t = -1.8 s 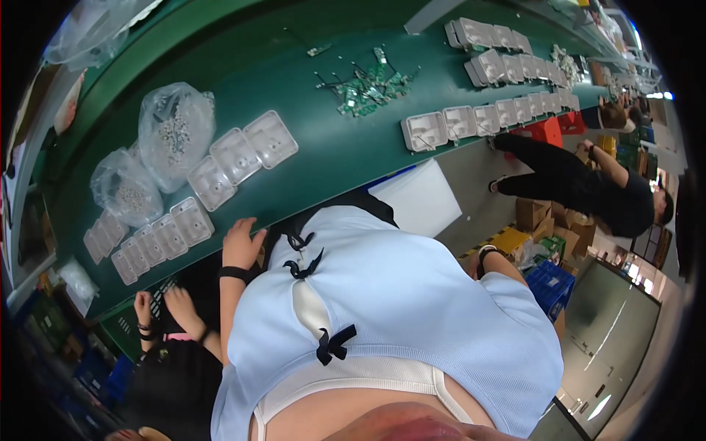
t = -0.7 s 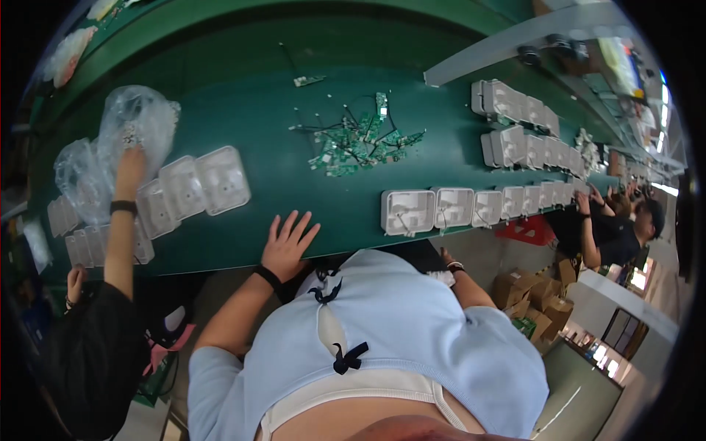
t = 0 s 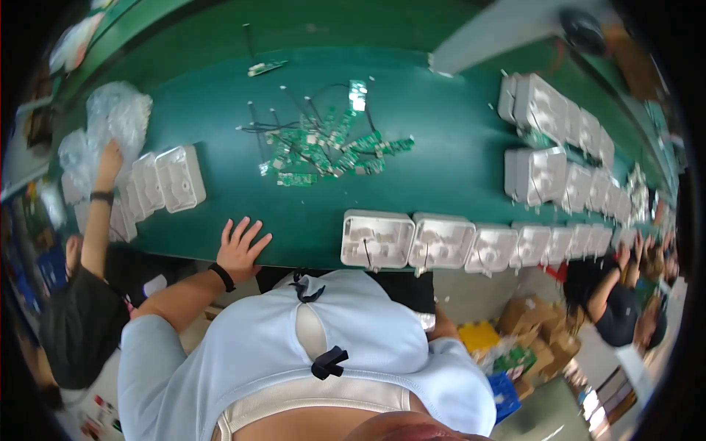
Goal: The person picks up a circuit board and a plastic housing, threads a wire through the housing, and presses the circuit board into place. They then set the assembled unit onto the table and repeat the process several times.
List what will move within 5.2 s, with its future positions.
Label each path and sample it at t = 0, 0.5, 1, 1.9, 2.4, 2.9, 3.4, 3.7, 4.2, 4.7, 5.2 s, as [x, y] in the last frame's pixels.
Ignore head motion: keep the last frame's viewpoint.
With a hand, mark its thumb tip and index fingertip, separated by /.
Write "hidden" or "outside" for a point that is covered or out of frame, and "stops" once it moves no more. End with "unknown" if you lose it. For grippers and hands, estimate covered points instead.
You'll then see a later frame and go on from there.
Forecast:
white plastic housing: [180, 178] [180, 178] [180, 178] [180, 178] [180, 178] [180, 178] [210, 207] [279, 245] [288, 236] [275, 253] [283, 256]
green circuit board with wire: [266, 68] [266, 68] [266, 68] [247, 45] [278, 297] [393, 280] [430, 217] [416, 196] [362, 224] [322, 220] [318, 227]
left hand: [258, 259]/[267, 235] [260, 264]/[271, 235] [271, 247]/[268, 221] [235, 61]/[240, 48] [275, 300]/[281, 287] [206, 204]/[184, 193] [226, 224]/[219, 224] [285, 268]/[283, 266] [299, 256]/[247, 224] [298, 259]/[240, 252] [305, 260]/[248, 256]
right hand: [411, 295]/[416, 277] [426, 295]/[430, 285] [438, 284]/[439, 280] [526, 383]/[526, 386] [364, 302]/[358, 294] [394, 277]/[388, 268] [443, 265]/[441, 257] [426, 245]/[426, 239] [340, 239]/[339, 234] [303, 250]/[305, 249] [301, 254]/[301, 259]

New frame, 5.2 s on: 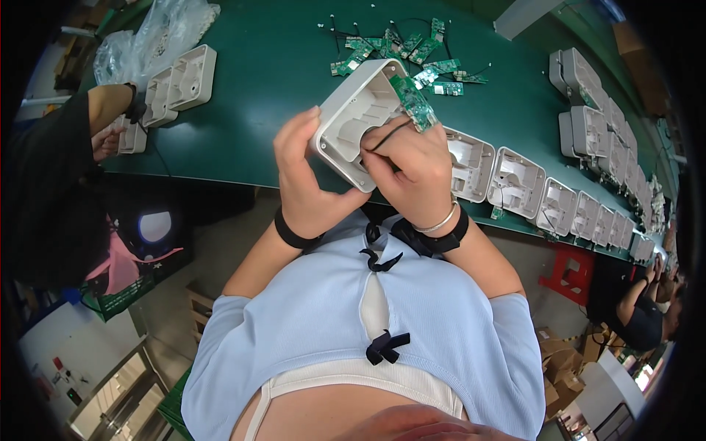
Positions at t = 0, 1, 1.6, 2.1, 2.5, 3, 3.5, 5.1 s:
white plastic housing: [362, 123] [353, 129] [358, 151] [386, 150] [379, 152] [401, 163] [480, 175] [488, 174]
white plastic housing: [192, 77] [192, 77] [192, 77] [192, 77] [192, 77] [192, 77] [192, 77] [309, 139]
white plastic housing: [160, 98] [160, 98] [160, 98] [160, 98] [160, 98] [160, 98] [160, 98] [249, 117]
green circuit board with wire: [413, 101] [372, 181] [346, 204] [352, 193] [355, 187] [365, 194] [430, 201] [464, 210]
white plastic housing: [467, 164] [467, 164] [467, 164] [467, 164] [467, 164] [485, 177] [543, 192] [535, 192]
white plastic housing: [516, 183] [516, 183] [516, 183] [516, 183] [516, 183] [530, 193] [567, 202] hidden
left hand: [367, 175]/[313, 115] [348, 184]/[297, 110] [332, 198]/[298, 118] [328, 186]/[330, 117] [317, 181]/[317, 119] [324, 180]/[333, 126] [390, 178]/[399, 143] [304, 185]/[271, 156]
right hand: [371, 153]/[374, 150] [390, 188]/[385, 179] [352, 203]/[352, 192] [357, 190]/[357, 185] [461, 184]/[476, 164] [545, 211]/[575, 214] [567, 214]/[586, 216] [489, 78]/[470, 58]

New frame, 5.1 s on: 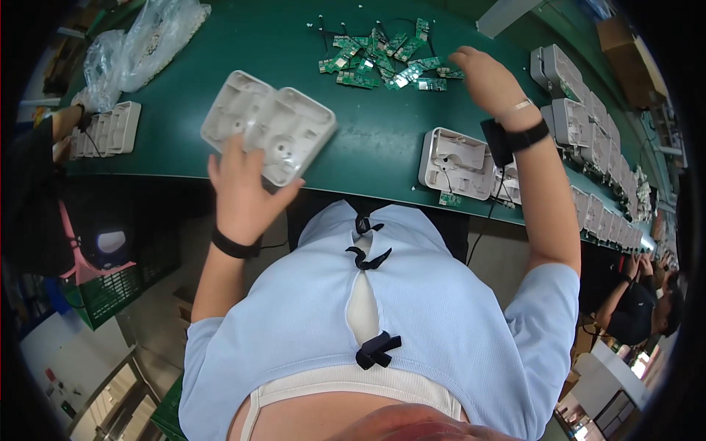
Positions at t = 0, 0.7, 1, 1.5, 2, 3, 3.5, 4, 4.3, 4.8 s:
white plastic housing: [296, 135] [339, 129] [361, 105] [385, 93] [382, 103] [353, 114] [370, 117] [364, 115] [367, 111] [435, 113]
white plastic housing: [238, 112] [262, 116] stops
green circuit board with wire: [450, 73] [459, 80] [468, 83] [446, 90] [423, 95] [381, 138] [385, 155] [383, 157] [381, 158] [417, 173]
left hand: [291, 181]/[258, 153] [324, 183]/[304, 142] [343, 162]/[306, 91] [362, 150]/[332, 74] [363, 158]/[329, 90] [337, 169]/[307, 97] [344, 166]/[326, 98] [351, 170]/[311, 97] [353, 168]/[311, 96] [388, 167]/[358, 79]
right hand: [469, 72]/[450, 54] [466, 73]/[453, 67] [429, 97]/[423, 89] [384, 122]/[383, 115] [374, 138]/[371, 130] [381, 149]/[377, 126] [379, 171]/[371, 144] [382, 175]/[381, 164] [382, 180]/[385, 159] [411, 170]/[409, 154]

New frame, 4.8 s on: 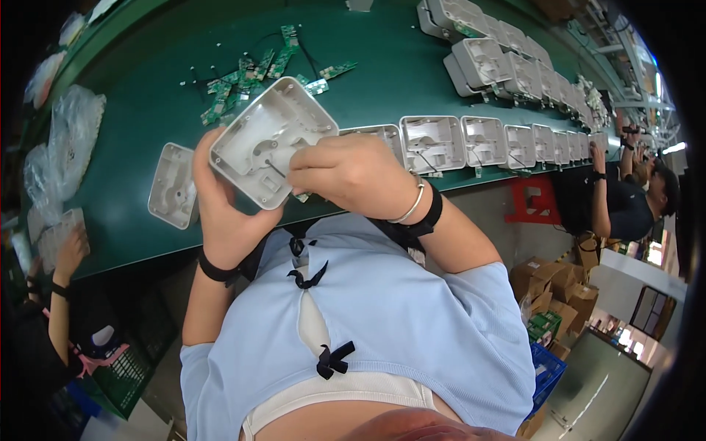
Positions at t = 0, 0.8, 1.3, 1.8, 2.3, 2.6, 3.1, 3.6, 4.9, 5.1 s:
white plastic housing: [274, 141] [421, 65] [378, 79] stops
white plastic housing: [175, 185] [186, 180] [206, 186] [216, 186] [211, 174] [211, 174] [211, 190] [223, 176] [214, 183] [195, 182]
green circuit board with wire: [301, 196] hidden hidden hidden [431, 91] stops
green circuit board with wire: [338, 69] [338, 69] [339, 71] [360, 55] [296, 99] [243, 147] [286, 104] [274, 113] [267, 178] [260, 161]
left hand: [284, 195]/[221, 126] [212, 221]/[157, 189] [224, 221]/[161, 194] [236, 228]/[174, 197] [226, 175]/[223, 154] [247, 172]/[244, 159] [234, 220]/[171, 194] [247, 213]/[185, 182] [244, 221]/[175, 187] [233, 221]/[158, 190]
right hand: [308, 188]/[296, 176] [431, 88]/[435, 90] [352, 64]/[357, 53] [342, 46]/[349, 44] [291, 126]/[281, 120] [275, 161]/[275, 166] [271, 129]/[262, 127] [251, 181]/[248, 172] [282, 146]/[274, 103] [271, 169]/[263, 122]

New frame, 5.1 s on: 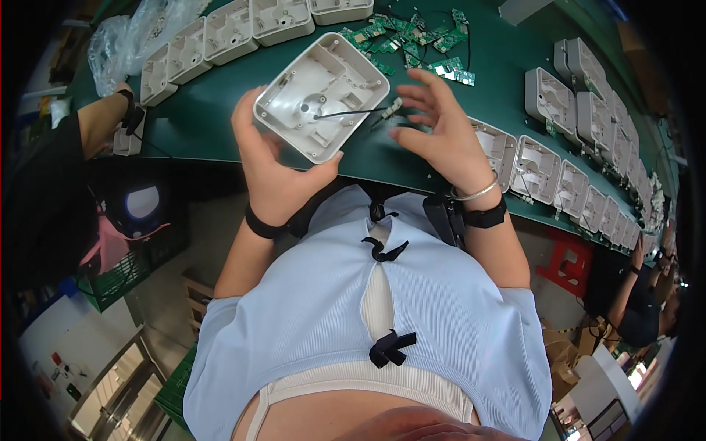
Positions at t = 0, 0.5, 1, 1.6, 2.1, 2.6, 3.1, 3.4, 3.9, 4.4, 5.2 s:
white plastic housing: [321, 97] [329, 95] [345, 103] [354, 97] [444, 84] [558, 94] [562, 94] stops
white plastic housing: [342, 7] [342, 7] [342, 7] [342, 7] [342, 7] [342, 7] outside [330, 39] [346, 131] [345, 126] [346, 121]
green circuit board with wire: [389, 110] [384, 116] [378, 140] [374, 148] [430, 151] [553, 129] hidden hidden hidden hidden hidden
green circuit board with wire: [461, 76] [461, 76] [461, 76] [461, 76] [461, 76] [461, 76] [461, 76] [461, 76] [431, 67] [479, 31] [535, 47]
left hand: [335, 156]/[268, 88] [337, 150]/[275, 81] [346, 158]/[292, 85] [356, 156]/[302, 77] [416, 145]/[389, 40] [349, 46]/[342, 9] [317, 21]/[319, 8] [298, 79]/[302, 63] [301, 159]/[312, 152] [324, 181]/[306, 116] [338, 172]/[299, 106]
right hand: [395, 124]/[404, 76] [392, 127]/[387, 104] [385, 154]/[376, 137] [376, 160]/[372, 141] [436, 147]/[435, 132] [554, 125]/[555, 119] [562, 122]/[565, 110] [492, 104]/[493, 85] [410, 61]/[414, 55] [483, 20]/[460, 15] [467, 45]/[455, 34]

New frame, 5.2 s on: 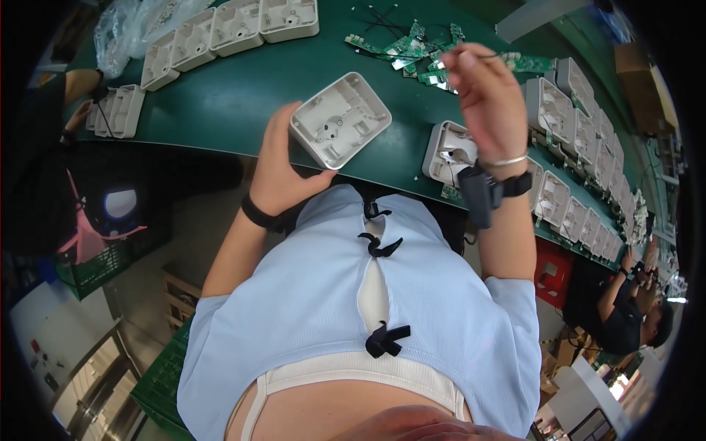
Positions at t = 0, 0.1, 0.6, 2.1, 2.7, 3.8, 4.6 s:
white plastic housing: [341, 120] [342, 120] [344, 121] [348, 128] [355, 129] [547, 94] [486, 80]
green circuit board with wire: [526, 63] [493, 66] [401, 93] [362, 143] [374, 169] [545, 137] [486, 106]
left hand: [329, 169]/[298, 102] [330, 170]/[302, 102] [334, 170]/[313, 99] [337, 177]/[323, 104] [342, 181]/[319, 102] [396, 94]/[416, 67] [385, 81]/[402, 67]
right hand: [463, 58]/[452, 47] [418, 87]/[411, 77] [362, 130]/[358, 120] [370, 152]/[371, 137] [379, 181]/[383, 171] [552, 133]/[554, 128] [495, 101]/[494, 100]

